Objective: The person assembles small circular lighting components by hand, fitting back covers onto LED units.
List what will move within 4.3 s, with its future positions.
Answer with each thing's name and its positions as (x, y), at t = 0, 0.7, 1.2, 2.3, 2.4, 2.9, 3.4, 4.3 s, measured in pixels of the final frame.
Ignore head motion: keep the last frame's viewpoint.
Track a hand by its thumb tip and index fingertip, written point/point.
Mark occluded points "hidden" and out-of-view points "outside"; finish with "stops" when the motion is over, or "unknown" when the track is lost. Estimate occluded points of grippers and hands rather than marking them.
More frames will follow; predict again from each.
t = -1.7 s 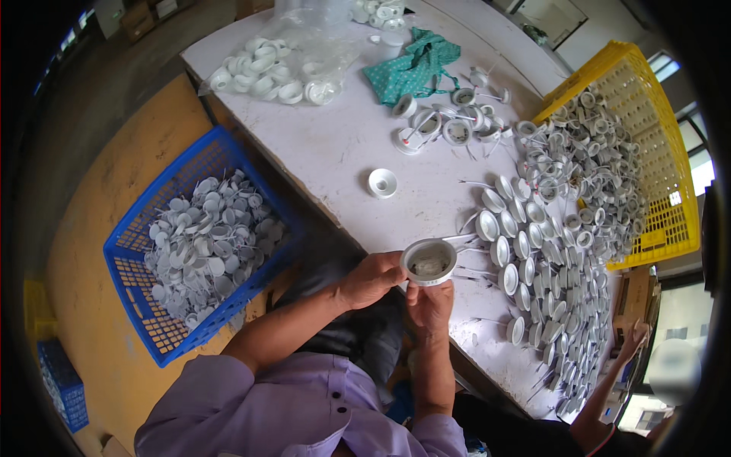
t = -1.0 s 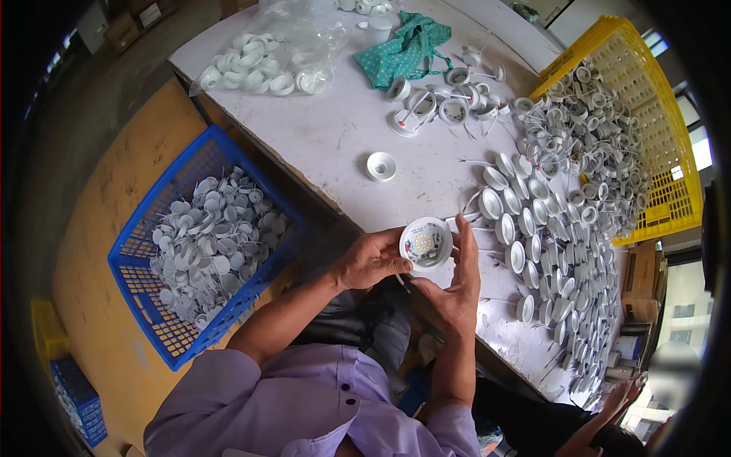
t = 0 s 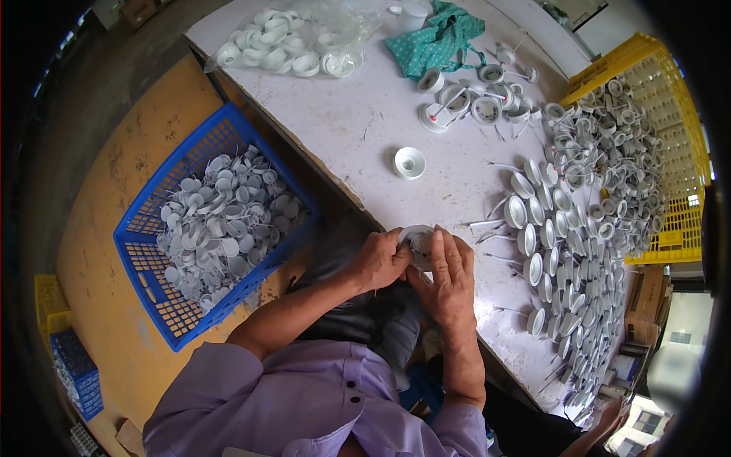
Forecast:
round white LED housing with wire: (418, 247) (378, 212) (383, 209) (406, 233) (406, 233) (411, 225) (521, 168) (531, 145)
white plastic reflector cup: (410, 162) (411, 162) (402, 205) (406, 234) (406, 235) (412, 225) (523, 167) (532, 145)
left hand: (408, 243)/(416, 236) (365, 217)/(373, 220) (380, 212)/(384, 220) (390, 240)/(391, 232) (390, 239)/(392, 233) (399, 231)/(400, 231) (421, 214)/(421, 211) (409, 231)/(417, 223)
right hand: (411, 270)/(436, 231) (404, 181)/(427, 151) (398, 233)/(411, 186) (414, 230)/(416, 222) (415, 231)/(417, 225) (420, 234)/(439, 209) (506, 180)/(526, 155) (560, 157)/(565, 171)

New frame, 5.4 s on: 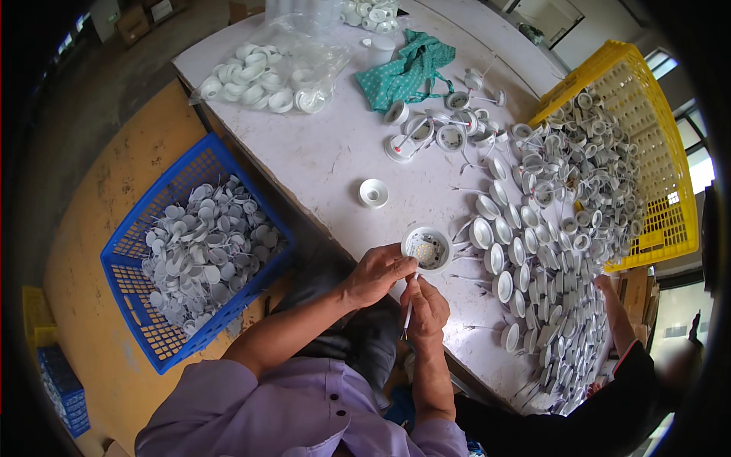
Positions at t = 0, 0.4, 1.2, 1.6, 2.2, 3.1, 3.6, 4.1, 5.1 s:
round white LED housing with wire: (426, 248) (420, 265) (371, 250) (364, 246) (347, 236) (339, 232) (337, 235) (346, 239) (358, 257)
white plastic reflector cup: (373, 193) (373, 193) (373, 193) (373, 193) (373, 193) (373, 193) (379, 191) (348, 240) (358, 256)
left hand: (413, 257)/(420, 262) (406, 276)/(412, 268) (375, 262)/(390, 244) (365, 258)/(382, 241) (355, 253)/(369, 234) (342, 249)/(351, 237) (339, 251)/(347, 237) (354, 254)/(361, 244) (352, 263)/(360, 254)
right hand: (408, 288)/(412, 280) (399, 292)/(404, 285) (372, 273)/(400, 231) (366, 268)/(390, 226) (350, 262)/(375, 216) (379, 213)/(400, 187) (375, 204)/(396, 180) (352, 262)/(364, 221) (369, 255)/(372, 245)

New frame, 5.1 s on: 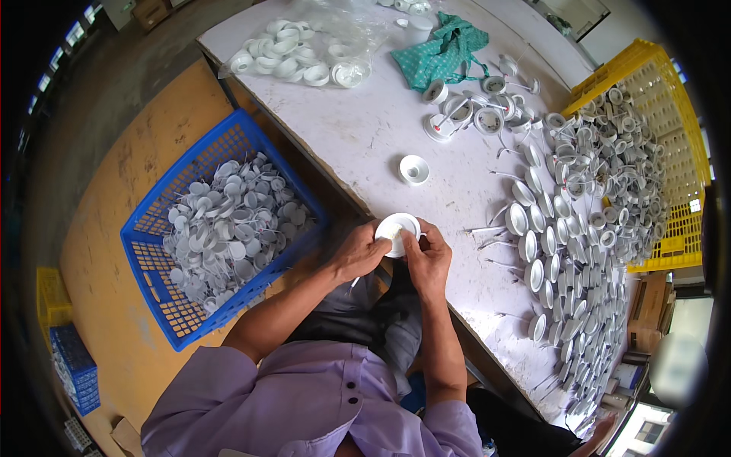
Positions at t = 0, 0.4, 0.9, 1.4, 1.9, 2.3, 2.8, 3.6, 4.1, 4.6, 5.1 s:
round white LED housing with wire: (397, 234) (408, 238) (476, 220) (502, 175) stops
round white LED housing with wire: hidden hidden hidden hidden hidden hidden (571, 177) (475, 222) (423, 207) (373, 212) (386, 212)
white plastic reflector cup: (397, 234) (408, 238) (477, 220) (504, 175) stops
white plastic reflector cup: (413, 170) (413, 170) (413, 170) (413, 170) (413, 170) (413, 170) (413, 170) (413, 170) (413, 170) (418, 172) (417, 198)
left hand: (389, 241)/(397, 233) (396, 246)/(406, 236) (434, 244)/(435, 236) (429, 246)/(433, 241) (423, 249)/(430, 244) (421, 250)/(428, 246) (422, 249)/(430, 246) (474, 245)/(483, 234) (419, 228)/(426, 211) (369, 226)/(375, 220) (384, 228)/(390, 220)
right hand: (406, 234)/(409, 224) (412, 242)/(422, 223) (459, 243)/(484, 208) (489, 190)/(501, 171) (574, 185)/(581, 195) (575, 172)/(570, 181) (593, 179)/(586, 181) (466, 279)/(471, 261) (437, 268)/(443, 244) (410, 186)/(431, 162) (412, 220)/(430, 181)

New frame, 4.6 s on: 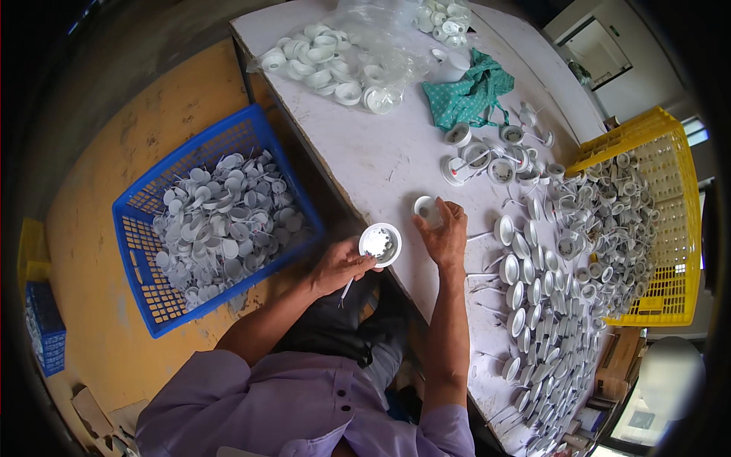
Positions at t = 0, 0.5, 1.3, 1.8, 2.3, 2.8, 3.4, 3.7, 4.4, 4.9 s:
round white LED housing with wire: (380, 244) (393, 246) (400, 266) (400, 268) (441, 290) (495, 305) stops
round white LED housing with wire: hidden hidden hidden hidden hidden hidden hidden (563, 204) (551, 231) (464, 258)
white plastic reflector cup: (428, 211) (428, 241) (399, 267) (400, 268) (441, 290) (495, 305) stops
left hand: (374, 257)/(380, 251) (389, 261)/(393, 252) (392, 272)/(398, 263) (389, 275)/(395, 267) (429, 295)/(429, 289) (449, 313)/(458, 303) (440, 305)/(442, 302) (434, 310)/(438, 305) (484, 303)/(483, 285) (464, 285)/(472, 262)
right hand: (416, 221)/(441, 201) (416, 257)/(440, 224) (410, 267)/(413, 255) (410, 266)/(414, 259) (423, 308)/(454, 280) (481, 306)/(501, 310) (537, 232)/(548, 232) (560, 211)/(562, 222) (571, 255)/(568, 251) (463, 300)/(460, 287)

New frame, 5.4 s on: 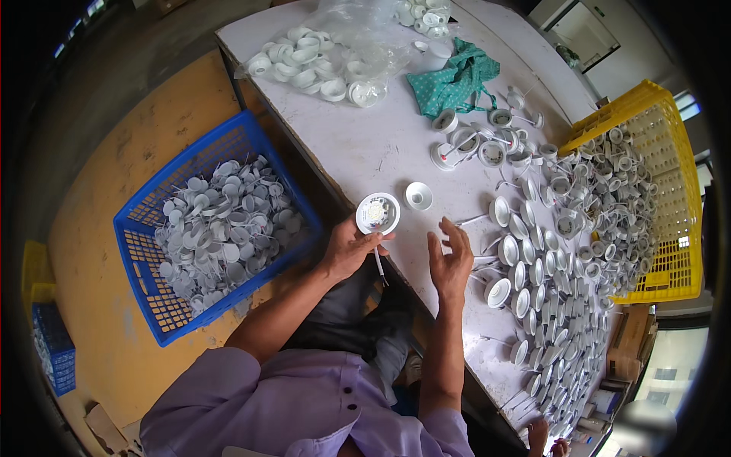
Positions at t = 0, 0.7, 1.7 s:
round white LED housing with wire: (378, 215) (375, 217) (396, 238)
white plastic reflector cup: (419, 195) (428, 197) (397, 238)
left hand: (381, 233)/(384, 216) (378, 238)/(379, 215) (388, 246)/(396, 238)
right hand: (432, 237)/(446, 219) (419, 203)/(440, 187) (394, 254)/(415, 221)

